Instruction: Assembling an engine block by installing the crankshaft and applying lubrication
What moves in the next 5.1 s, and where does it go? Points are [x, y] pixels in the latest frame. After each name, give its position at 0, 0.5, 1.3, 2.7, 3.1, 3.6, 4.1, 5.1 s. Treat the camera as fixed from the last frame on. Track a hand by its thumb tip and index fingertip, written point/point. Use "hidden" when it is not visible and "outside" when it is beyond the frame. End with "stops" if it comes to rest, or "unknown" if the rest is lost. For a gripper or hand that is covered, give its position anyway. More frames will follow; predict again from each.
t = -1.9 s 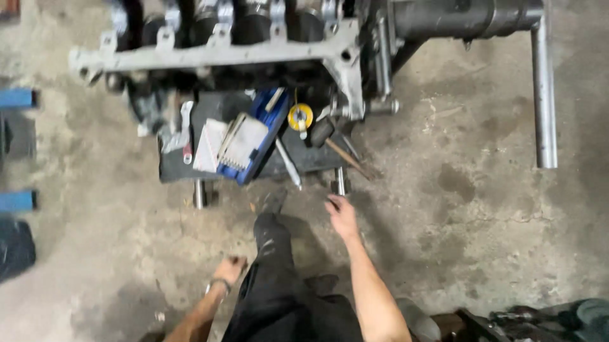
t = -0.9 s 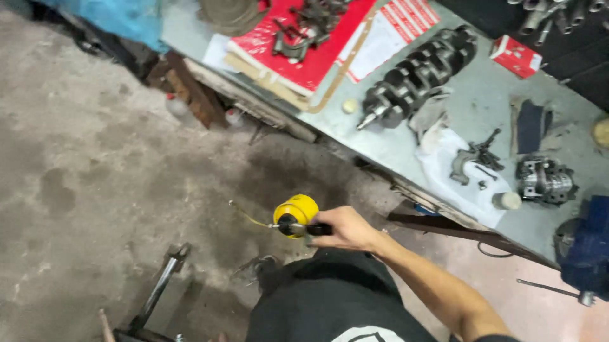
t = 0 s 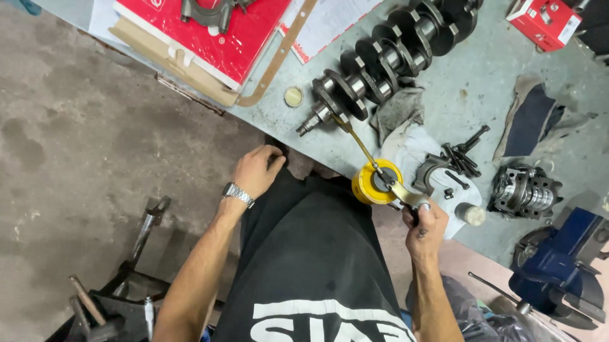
yellow oil can: [379, 182] [377, 184] [413, 154] [474, 116] [480, 109] [505, 103] [509, 84] [522, 87]
steel crankshaft: [390, 59] [394, 56] [388, 57] [387, 61] [383, 65] [379, 65] [383, 62] [389, 57]
left hand: [283, 159]/[281, 155] [300, 135]/[296, 129] [304, 135]/[298, 130] [301, 134]/[294, 133] [299, 135]/[292, 134] [293, 136]/[287, 136] [295, 135]/[289, 135] [301, 131]/[296, 131]
right hand: [424, 202]/[411, 211] [419, 209]/[406, 216] [458, 175]/[441, 188] [519, 138]/[492, 156] [517, 127]/[492, 148] [569, 126]/[518, 132] [551, 103]/[520, 112] [585, 109]/[539, 116]

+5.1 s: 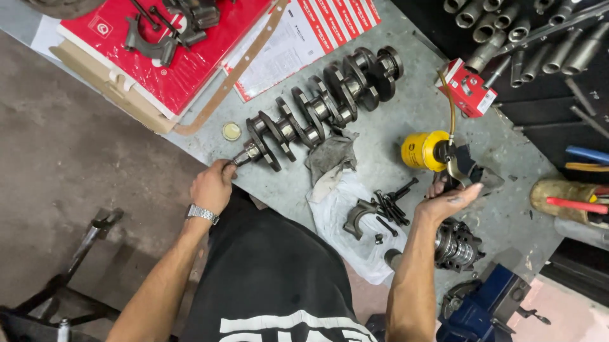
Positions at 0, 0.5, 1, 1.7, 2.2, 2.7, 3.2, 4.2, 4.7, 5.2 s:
yellow oil can: [427, 152] [417, 149] [413, 138] [413, 138] [413, 138] [413, 138] [413, 138] hidden hidden hidden
steel crankshaft: [321, 108] [318, 109] [304, 113] [297, 112] [298, 110] [303, 110] [310, 124] [301, 149] [269, 151] [116, 266]
left hand: [232, 165]/[231, 165] [230, 157]/[239, 175] [233, 152]/[234, 177] [219, 153]/[215, 176] [218, 155]/[215, 178] [217, 155]/[216, 177] [224, 167]/[227, 190] [243, 167]/[244, 193] [262, 166]/[277, 172] outside
right hand: [478, 179]/[444, 179] [448, 126]/[445, 131] [321, 60]/[347, 63] [315, 76]/[334, 75] [314, 75]/[333, 78] [316, 78]/[334, 79] [342, 120]/[361, 126] [339, 117]/[347, 120] unknown

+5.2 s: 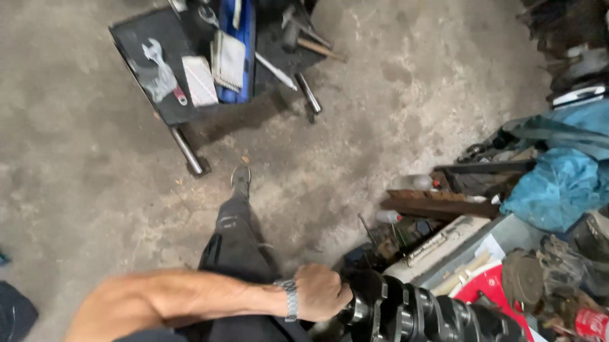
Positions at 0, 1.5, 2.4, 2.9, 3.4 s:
steel crankshaft: [428, 314] outside outside outside outside
left hand: [349, 290]/[325, 303] outside outside outside outside
right hand: [470, 318]/outside outside outside outside outside

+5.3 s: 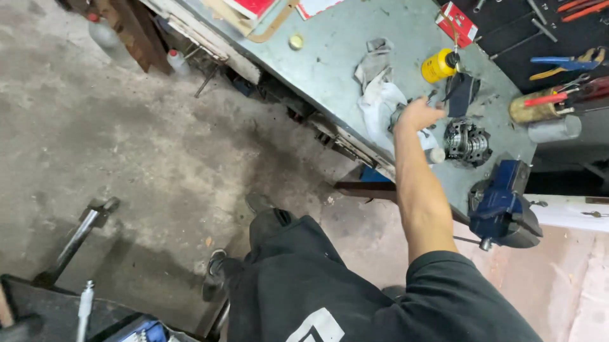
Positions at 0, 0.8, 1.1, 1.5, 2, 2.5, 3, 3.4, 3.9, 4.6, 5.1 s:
yellow oil can: [441, 66] [202, 183] outside outside outside outside outside outside outside outside outside

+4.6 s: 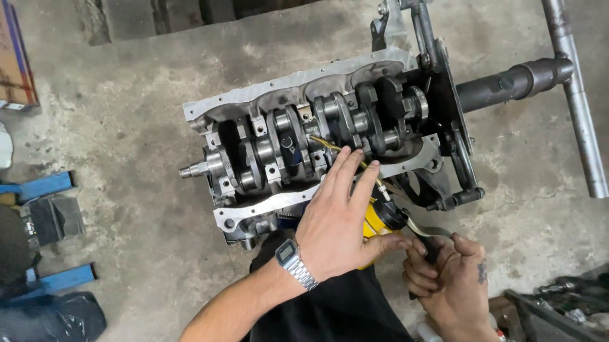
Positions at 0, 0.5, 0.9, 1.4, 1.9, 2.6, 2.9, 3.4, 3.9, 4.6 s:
yellow oil can: [381, 221] [393, 225] [392, 224] [406, 230] [325, 239] [314, 272] [345, 290] [275, 269] [275, 277] [390, 244]
left hand: [405, 241]/[376, 164] [417, 250]/[380, 172] [417, 254]/[380, 175] [380, 285]/[361, 198] [290, 277]/[277, 192] [233, 301]/[268, 218] [208, 318]/[238, 235] [201, 304]/[208, 223] [211, 311]/[224, 237] [382, 290]/[379, 210]
right hand: [454, 235]/[424, 254] [466, 238]/[436, 255] [469, 243]/[432, 261] [453, 256]/[446, 281] [363, 301]/[355, 288] [334, 337]/[331, 329] [347, 337]/outside [292, 329]/[294, 326] [302, 330]/[300, 325] [433, 313]/[442, 284]

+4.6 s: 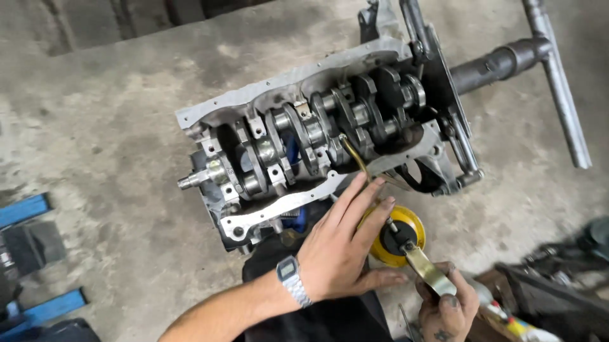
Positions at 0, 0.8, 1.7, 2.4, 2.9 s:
yellow oil can: [395, 236] [365, 231] [391, 218] [402, 229] [424, 234]
left hand: [404, 284]/[391, 203] [385, 266]/[365, 192] [430, 246]/[411, 172] [433, 262]/[412, 186] [503, 264]/[492, 173]
right hand: [445, 298]/[450, 269] [412, 283]/[411, 259] [434, 267]/[439, 262] [449, 279]/[430, 262] [479, 275]/[479, 272]

